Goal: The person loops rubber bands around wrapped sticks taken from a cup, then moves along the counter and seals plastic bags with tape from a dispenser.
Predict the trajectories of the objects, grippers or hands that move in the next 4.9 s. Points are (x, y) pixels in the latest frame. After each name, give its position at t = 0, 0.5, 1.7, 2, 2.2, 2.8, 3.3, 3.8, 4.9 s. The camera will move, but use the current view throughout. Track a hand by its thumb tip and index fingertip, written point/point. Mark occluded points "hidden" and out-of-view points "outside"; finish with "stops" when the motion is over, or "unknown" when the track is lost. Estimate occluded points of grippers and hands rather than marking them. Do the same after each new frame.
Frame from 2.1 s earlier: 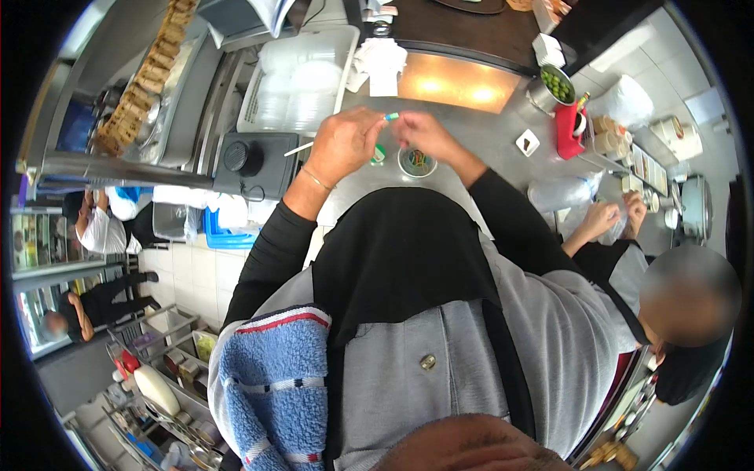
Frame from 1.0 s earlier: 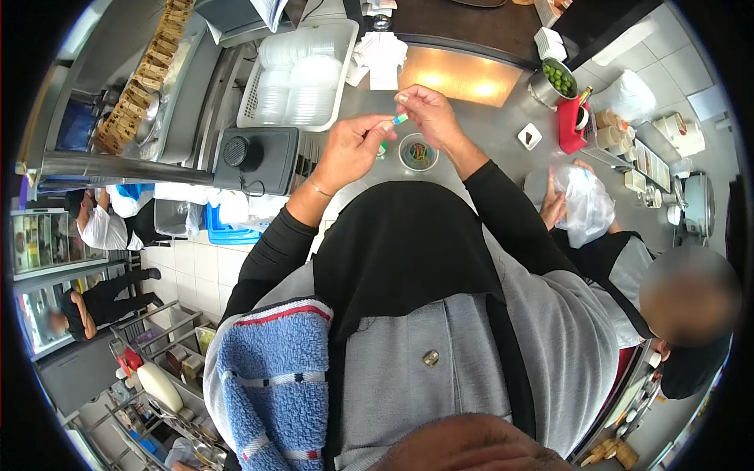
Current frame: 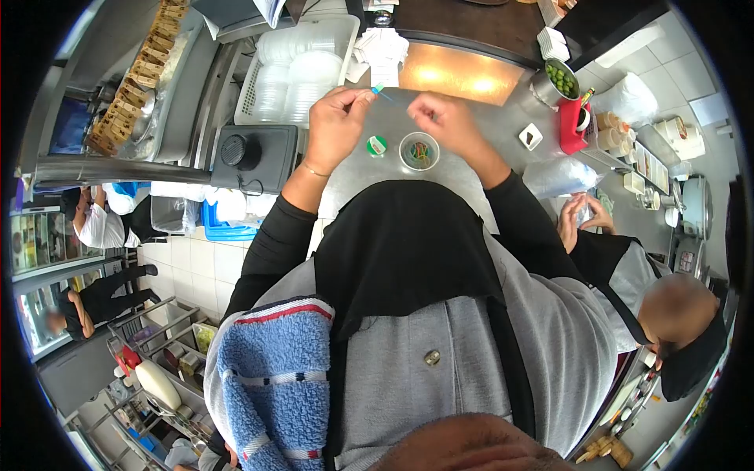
wooden chopsticks with green paper at the tip: (346, 119) (371, 139) (367, 140) (371, 139) (366, 127) (386, 165) (381, 157) (377, 152) (370, 153)
blue rubber band: (390, 99) (405, 110) (413, 128) (412, 127) (396, 105) (408, 140) (408, 137) (402, 131) (391, 130)
left hand: (369, 96)/(369, 92) (403, 131)/(414, 123) (401, 136)/(408, 126) (400, 131)/(404, 118) (390, 113)/(391, 101) (403, 140)/(400, 145) (403, 143)/(406, 133) (399, 137)/(399, 131) (390, 136)/(392, 129)
right hand: (413, 115)/(414, 113) (401, 86)/(401, 91) (411, 123)/(416, 128) (411, 117)/(405, 126) (415, 99)/(401, 93) (415, 138)/(407, 136) (414, 134)/(408, 130) (416, 131)/(417, 113) (399, 133)/(394, 135)

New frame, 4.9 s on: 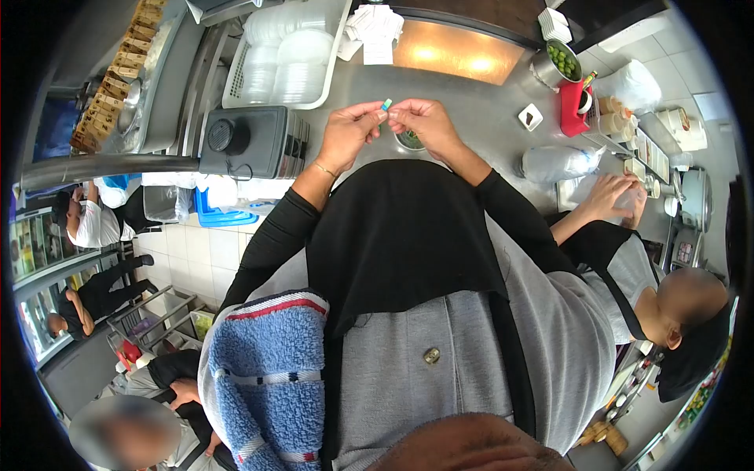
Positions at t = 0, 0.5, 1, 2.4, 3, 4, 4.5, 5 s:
wooden chopsticks with green paper at the tip: (363, 133) (371, 147) (358, 131) (346, 118) (347, 119) (359, 116) (372, 116) (376, 116)
blue rubber band: (385, 108) (404, 112) (400, 92) (394, 93) (378, 93) (378, 91) (384, 95) (387, 91)
left hand: (384, 114)/(386, 108) (405, 141)/(405, 142) (400, 121)/(398, 117) (395, 107)/(388, 103) (376, 94)/(374, 91) (373, 95)/(373, 90) (381, 95)/(384, 97) (382, 91)/(386, 93)
right hand: (393, 111)/(388, 114) (399, 77)/(399, 78) (398, 60)/(405, 62) (395, 78)/(400, 73) (394, 100)/(395, 99) (387, 97)/(389, 93) (392, 101)/(394, 91) (390, 98)/(401, 97)

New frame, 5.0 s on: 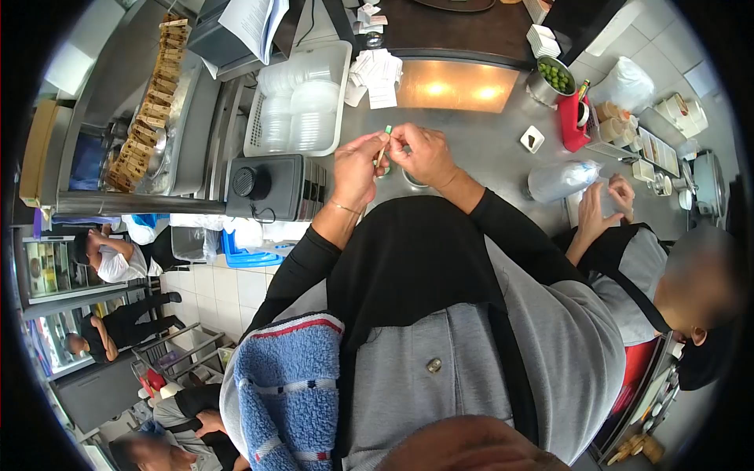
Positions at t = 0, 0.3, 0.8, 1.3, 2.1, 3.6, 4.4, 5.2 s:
wooden chopsticks with green paper at the tip: (379, 159) (375, 155) (380, 158) (377, 153) (382, 157) (383, 149) (383, 161) (353, 153)
left hand: (382, 136)/(387, 137) (383, 138)/(386, 137) (392, 150)/(392, 140) (393, 145)/(393, 135) (393, 149)/(395, 138) (384, 133)/(390, 127) (388, 144)/(396, 137) (386, 137)/(390, 126)
right hand: (390, 142)/(399, 140) (398, 139)/(400, 121) (401, 138)/(396, 129) (398, 141)/(394, 145) (400, 144)/(397, 148) (400, 129)/(399, 129) (399, 122)/(398, 126) (399, 121)/(406, 121)

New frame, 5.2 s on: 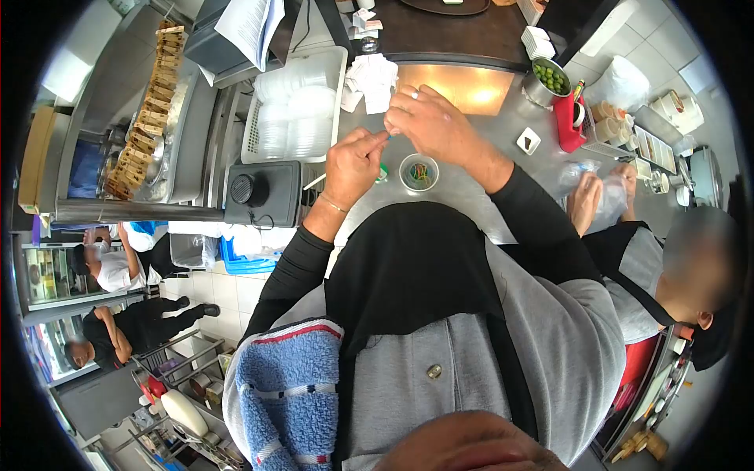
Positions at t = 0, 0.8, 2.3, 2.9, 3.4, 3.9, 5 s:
wooden chopsticks with green paper at the tip: (350, 159) (350, 156) (372, 172) (352, 169) (354, 178) (367, 172) (386, 168)
blue rubber band: (388, 134) (370, 132) (391, 149) (366, 153) (369, 165) (375, 157) (390, 152)
left hand: (382, 142)/(386, 131) (370, 136)/(370, 128) (387, 154)/(385, 148) (363, 160)/(362, 157) (367, 170)/(367, 169) (386, 167)/(387, 164) (405, 163)/(406, 165)
right hand: (396, 126)/(403, 126) (388, 123)/(370, 120) (401, 146)/(400, 126) (423, 142)/(425, 140) (420, 170)/(424, 169) (423, 164)/(424, 161) (419, 153)/(418, 154)

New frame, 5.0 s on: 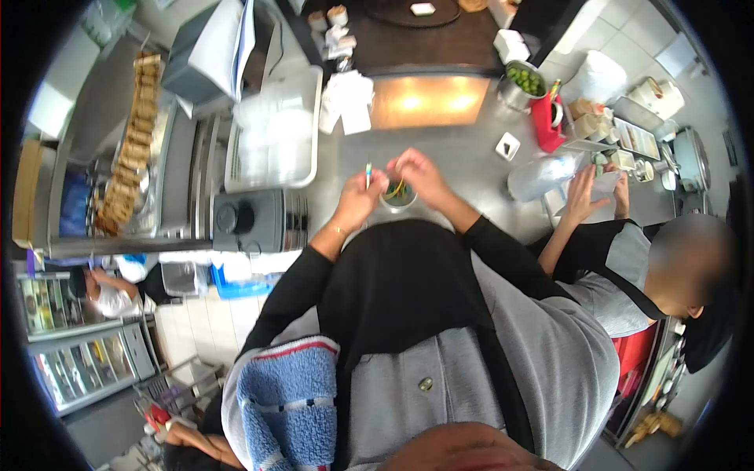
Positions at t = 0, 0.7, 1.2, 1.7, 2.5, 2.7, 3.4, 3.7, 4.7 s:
wooden chopsticks with green paper at the tip: (366, 188) (343, 185) (339, 183) (335, 183) (328, 183) (323, 186) (327, 190) (326, 194) (326, 209)
blue rubber band: (369, 172) (339, 157) (330, 147) (335, 149) (344, 152) hidden hidden hidden hidden
yellow rubber band: (398, 187) (388, 160) (394, 163) (392, 164) (394, 157) (391, 144) (378, 155) (371, 161) (356, 184)
left hand: (384, 182)/(385, 184) (344, 159)/(356, 159) (328, 148)/(344, 143) (328, 146)/(339, 135) (348, 157)/(344, 149) (359, 161)/(359, 152) (361, 174)/(364, 160) (357, 170)/(359, 170) (364, 189)/(364, 184)
right hand: (398, 171)/(397, 172) (387, 159)/(381, 145) (395, 162)/(392, 163) (392, 162)/(390, 162) (399, 154)/(396, 152) (397, 140)/(395, 140) (363, 174)/(366, 168) (384, 151)/(382, 151) (362, 176)/(362, 171)

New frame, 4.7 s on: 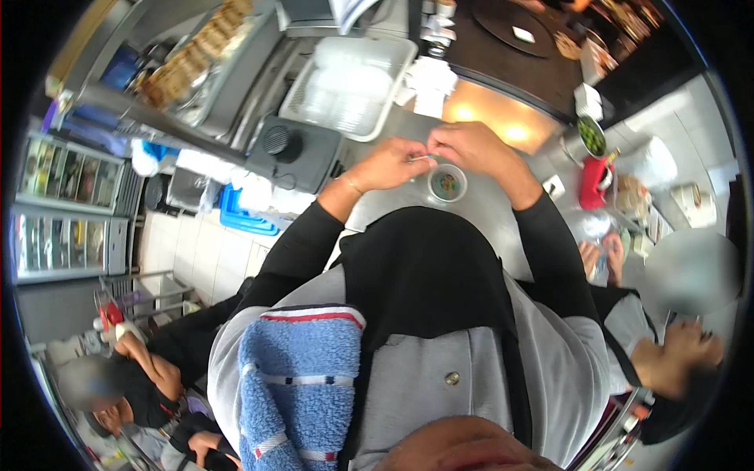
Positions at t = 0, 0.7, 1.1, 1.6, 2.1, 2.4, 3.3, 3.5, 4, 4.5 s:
wooden chopsticks with green paper at the tip: (386, 168) (364, 160) (342, 138) (348, 142) (367, 140) (340, 126) (336, 130) (357, 133) (346, 126) (336, 130)
yellow rubber band: (428, 157) (417, 134) (392, 140) (403, 147) (416, 123) (403, 130) (399, 137) (415, 112) (405, 116) (401, 125)
left hand: (432, 165)/(431, 162) (406, 156)/(409, 152) (386, 125)/(380, 123) (393, 136)/(391, 132) (413, 141)/(410, 137) (388, 117)/(390, 108) (385, 128)/(388, 122) (410, 136)/(411, 128) (402, 123)/(401, 115) (389, 124)/(388, 117)
right hand: (437, 152)/(438, 147) (416, 119)/(417, 122) (405, 157)/(408, 155) (412, 156)/(416, 152) (417, 105)/(418, 103) (417, 149)/(417, 146) (413, 157)/(412, 155) (419, 85)/(416, 88) (403, 117)/(400, 123) (418, 133)/(422, 130)

